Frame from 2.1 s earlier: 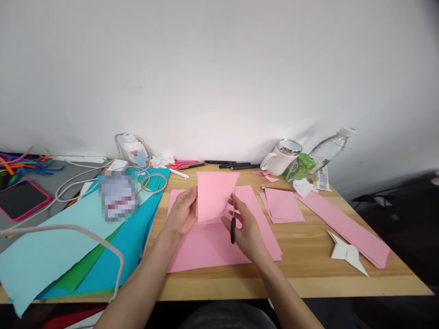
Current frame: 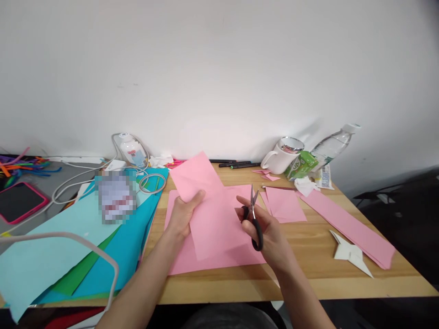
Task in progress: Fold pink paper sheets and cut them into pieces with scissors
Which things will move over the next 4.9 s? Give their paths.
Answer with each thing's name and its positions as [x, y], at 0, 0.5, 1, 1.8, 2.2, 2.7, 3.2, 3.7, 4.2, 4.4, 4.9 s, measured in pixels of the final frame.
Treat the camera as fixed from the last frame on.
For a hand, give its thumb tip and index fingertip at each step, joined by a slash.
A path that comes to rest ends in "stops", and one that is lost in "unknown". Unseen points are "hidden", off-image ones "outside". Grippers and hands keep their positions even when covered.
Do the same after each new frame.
creased pink paper sheet: [208, 205] [183, 188] [183, 188] [184, 189] [188, 192] [205, 182] [212, 179] [213, 173] [231, 181] [227, 180] [233, 180]
black-handled scissors: [252, 216] [227, 263] [227, 262] [228, 261] [233, 255] [236, 242] [233, 242] [235, 226] [233, 221] [231, 224] [227, 228]
left hand: [203, 191]/[201, 186] [184, 182]/[179, 179] [184, 182]/[179, 179] [185, 182]/[180, 179] [187, 184]/[182, 178] [194, 188]/[198, 187] [218, 208]/[218, 197] [217, 203]/[216, 193] [222, 209]/[215, 193] [226, 212]/[226, 194] [214, 209]/[224, 199]
right hand: [245, 222]/[240, 201] [236, 298]/[210, 275] [233, 289]/[209, 269] [233, 285]/[208, 268] [239, 272]/[214, 263] [224, 256]/[216, 241] [219, 251]/[214, 235] [224, 227]/[223, 220] [220, 218]/[222, 217] [217, 222]/[220, 218] [212, 229]/[216, 222]

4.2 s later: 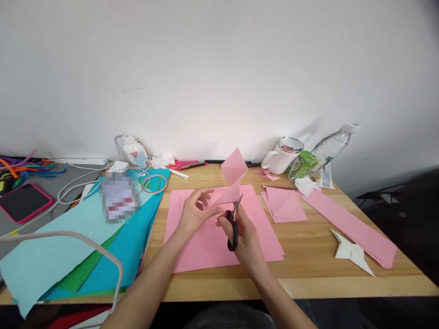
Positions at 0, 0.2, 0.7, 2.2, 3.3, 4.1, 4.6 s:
creased pink paper sheet: [230, 181] [227, 179] [233, 180] [230, 187] [216, 184] [209, 170] [208, 171]
black-handled scissors: [233, 219] [230, 223] [227, 226] [228, 227] [242, 219] [222, 234] [219, 227]
left hand: [222, 208]/[215, 193] [226, 211]/[226, 193] [215, 208]/[224, 199] [204, 188]/[207, 198] [213, 191]/[220, 186] [200, 181]/[213, 182] [197, 182]/[214, 181]
right hand: [220, 216]/[222, 216] [218, 221]/[220, 216] [213, 228]/[216, 221] [241, 229]/[224, 209] [252, 213]/[230, 208] [205, 246]/[214, 233] [211, 244]/[211, 229]

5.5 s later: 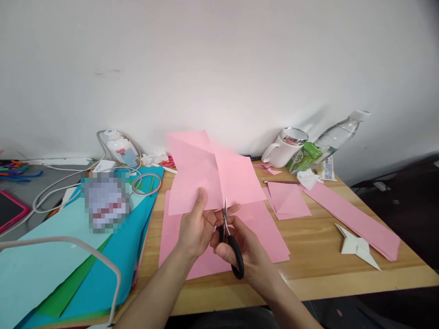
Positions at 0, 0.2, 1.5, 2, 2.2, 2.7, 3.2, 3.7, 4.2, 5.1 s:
right hand: [217, 246]/[214, 228] [217, 245]/[214, 224] [218, 247]/[220, 232] [220, 246]/[219, 231] [219, 247]/[219, 230] [219, 244]/[219, 230] [218, 243]/[221, 233] stops

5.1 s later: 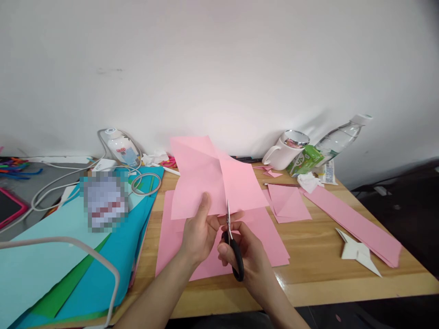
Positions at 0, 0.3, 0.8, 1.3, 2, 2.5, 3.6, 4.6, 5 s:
left hand: [207, 194]/[229, 197] [207, 194]/[232, 201] [207, 194]/[232, 202] [205, 195]/[231, 202] [205, 196]/[235, 207] [209, 195]/[240, 207] [206, 198]/[241, 212] [208, 196]/[243, 213] [210, 196]/[240, 208]
right hand: [218, 242]/[222, 234] [218, 242]/[223, 235] [218, 240]/[223, 234] [217, 242]/[223, 235] [217, 241]/[224, 234] [218, 240]/[229, 233] [219, 238]/[230, 228] stops

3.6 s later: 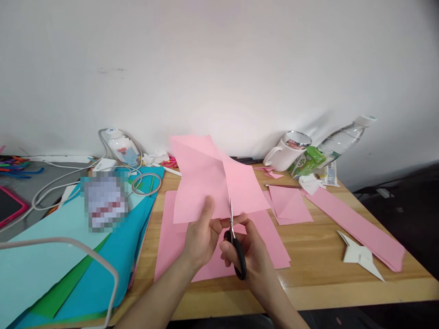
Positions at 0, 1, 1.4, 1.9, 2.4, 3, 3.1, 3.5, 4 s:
creased pink paper sheet: [216, 180] [216, 180] [216, 180] [218, 181] [218, 181] [217, 180] [216, 180] [204, 173] [206, 173]
black-handled scissors: [233, 235] [233, 234] [233, 234] [235, 232] [235, 232] [234, 232] [233, 231] [228, 224] [229, 220]
left hand: [206, 199]/[241, 213] [208, 197]/[243, 214] [210, 197]/[240, 209] [213, 197]/[236, 202] [212, 198]/[236, 202] [211, 198]/[240, 206] [210, 197]/[240, 206] [206, 197]/[236, 205] [208, 195]/[232, 197]
right hand: [219, 240]/[230, 229] [217, 240]/[231, 230] [218, 240]/[232, 228] [220, 239]/[234, 228] [218, 240]/[235, 231] [217, 239]/[235, 232] [217, 238]/[234, 232] [212, 239]/[228, 223] [213, 235]/[228, 218]

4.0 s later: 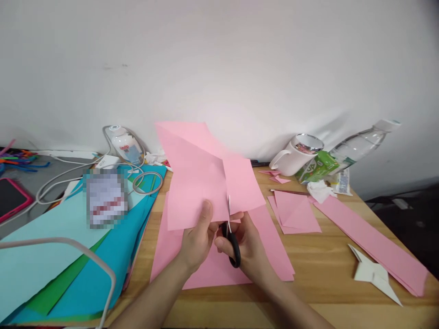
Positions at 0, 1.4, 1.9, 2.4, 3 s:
left hand: [209, 200]/[234, 203] [210, 199]/[221, 192] unknown
right hand: [212, 243]/[229, 225] [216, 238]/[226, 212] [216, 237]/[227, 208] [216, 234]/[226, 212] [216, 233]/[227, 213]

